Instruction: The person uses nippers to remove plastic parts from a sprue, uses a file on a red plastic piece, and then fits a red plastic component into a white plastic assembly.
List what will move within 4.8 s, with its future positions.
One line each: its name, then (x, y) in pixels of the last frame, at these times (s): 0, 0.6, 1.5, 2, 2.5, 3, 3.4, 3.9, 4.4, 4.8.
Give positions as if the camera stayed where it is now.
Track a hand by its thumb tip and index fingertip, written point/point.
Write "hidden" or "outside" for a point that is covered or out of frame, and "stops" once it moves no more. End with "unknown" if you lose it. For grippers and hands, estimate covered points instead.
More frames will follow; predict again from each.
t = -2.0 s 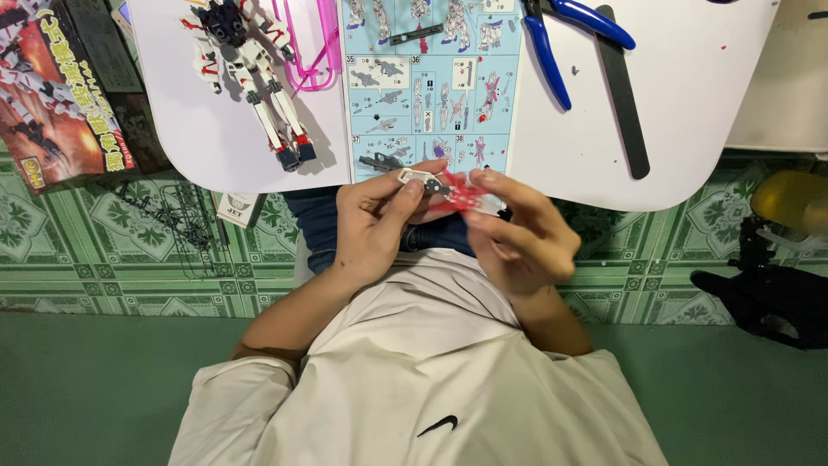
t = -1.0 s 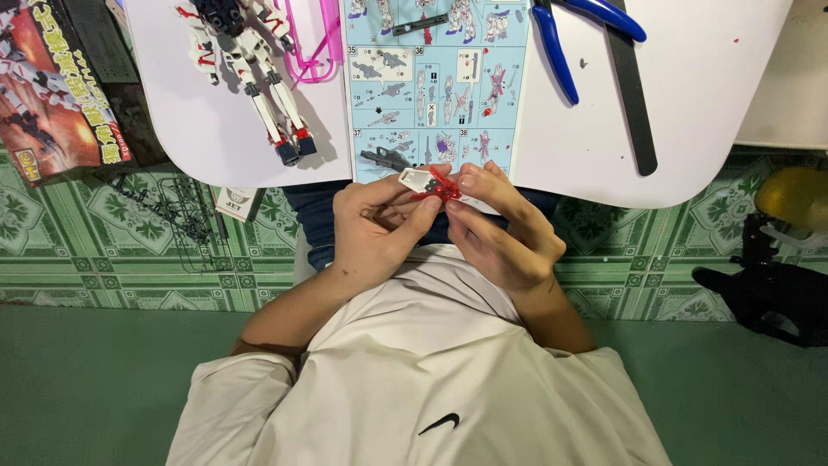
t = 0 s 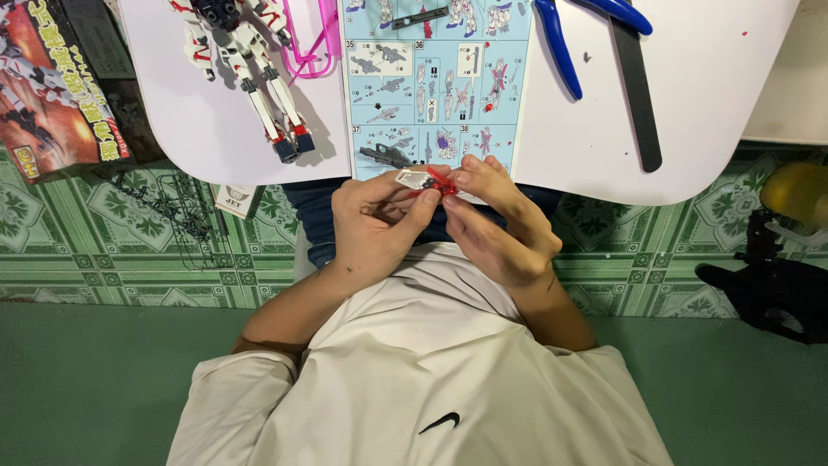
white plastic shield assembly: (437, 185) (428, 188) (445, 204) (453, 205) (454, 217) (448, 220) (448, 219) (437, 201) (440, 208) (444, 205)
red X-shaped plastic piece: (444, 184) (437, 188) (457, 210) (459, 213) (464, 218) (459, 215) (456, 212) (452, 208) (458, 213) (459, 216)
left hand: (435, 189)/(439, 173) (430, 187)/(434, 178) (452, 208)/(452, 195) (456, 218)/(457, 199) (455, 220)/(457, 214) (451, 217)/(453, 215) (450, 215)/(452, 214) (440, 203)/(436, 197) stops
right hand: (451, 192)/(444, 208) (443, 200)/(433, 209) (456, 208)/(462, 203) (460, 210)/(473, 210) (459, 216)/(472, 218) (456, 217)/(466, 219) (456, 218)/(464, 218) (448, 218)/(455, 201) (453, 218)/(464, 211) (456, 223)/(466, 213)

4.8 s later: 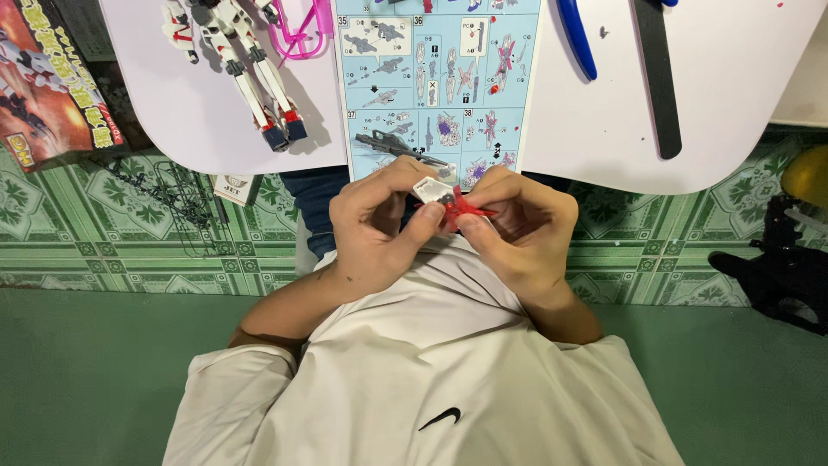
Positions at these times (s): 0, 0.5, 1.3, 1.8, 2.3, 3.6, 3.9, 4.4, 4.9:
red X-shaped plastic piece: (461, 208) (457, 208) (475, 229) (509, 226) (480, 237) (456, 197) (454, 197) (459, 206) (457, 203)
left hand: (442, 200)/(441, 192) (434, 202)/(444, 186) (410, 187)/(420, 182) (406, 186)/(413, 177) (406, 191)/(413, 181) (439, 205)/(427, 178) (438, 203)/(422, 183) (452, 204)/(431, 193) (455, 200)/(447, 186)
right hand: (458, 216)/(469, 205) (462, 215)/(471, 203) (486, 232)/(491, 222) (513, 239)/(531, 232) (479, 248)/(500, 258) (454, 199)/(461, 212) (457, 208)/(470, 212) (459, 206)/(472, 198) (464, 200)/(472, 197)

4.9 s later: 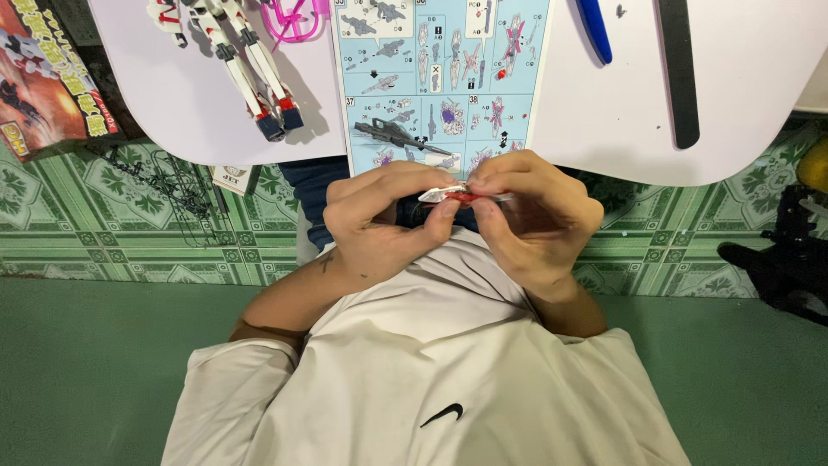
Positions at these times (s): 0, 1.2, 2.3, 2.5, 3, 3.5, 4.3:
left hand: (459, 194)/(451, 180) (458, 195)/(450, 190) (459, 193)/(465, 190) (458, 200)/(464, 200) (455, 199)/(462, 190) (459, 205)/(465, 195) (446, 196)/(445, 192)

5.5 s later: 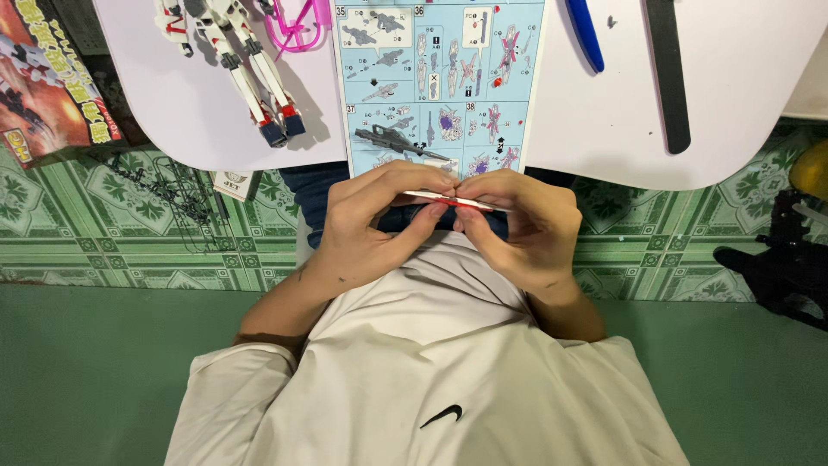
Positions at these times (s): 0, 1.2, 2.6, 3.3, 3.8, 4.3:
white plastic shield assembly: (453, 199) (443, 167) (474, 140) stops
red X-shaped plastic piece: (453, 203) (430, 177) (409, 84) stops
slim dark gray plastic bar: hidden hidden outside (431, 160) (409, 187) (419, 181)
small round red plastic cap: (498, 82) (498, 82) hidden hidden hidden (521, 141)
left hand: (445, 204)/(450, 188) (417, 178)/(412, 136) outside (407, 151)/(416, 145) (407, 172)/(401, 163) (412, 158)/(410, 152)
right hand: (459, 204)/(463, 199) (458, 176)/(452, 168) (523, 92)/(521, 93) (523, 137)/(540, 136) (529, 133)/(544, 137) (514, 142)/(530, 145)

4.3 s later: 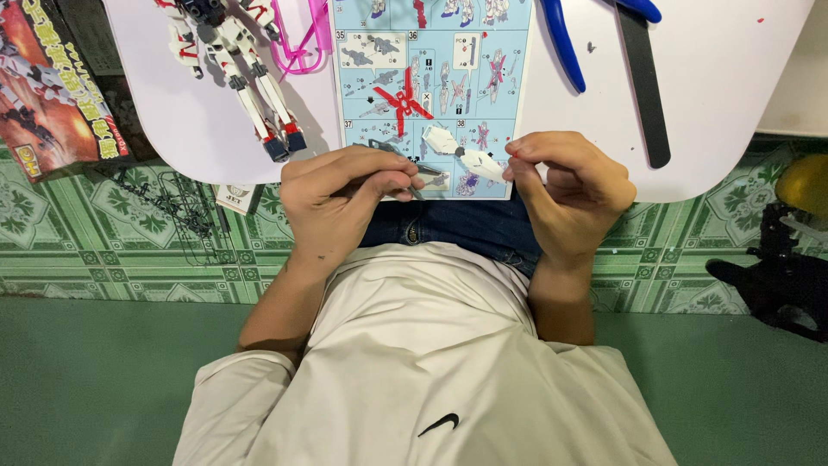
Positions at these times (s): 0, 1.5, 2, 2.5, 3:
slim dark gray plastic bar: (414, 192) (443, 226) (447, 225) (450, 220) (450, 213)
small round red plastic cap: (508, 154) (477, 219) (470, 215) (465, 210) (459, 199)
left hand: (408, 170)/(406, 165) (442, 221)/(438, 199) (445, 220)/(443, 198) (448, 218)/(444, 202) (448, 207)/(449, 194)
right hand: (504, 156)/(518, 159) (467, 225)/(483, 225) (466, 210)/(477, 221) (468, 207)/(473, 221) (466, 198)/(470, 212)

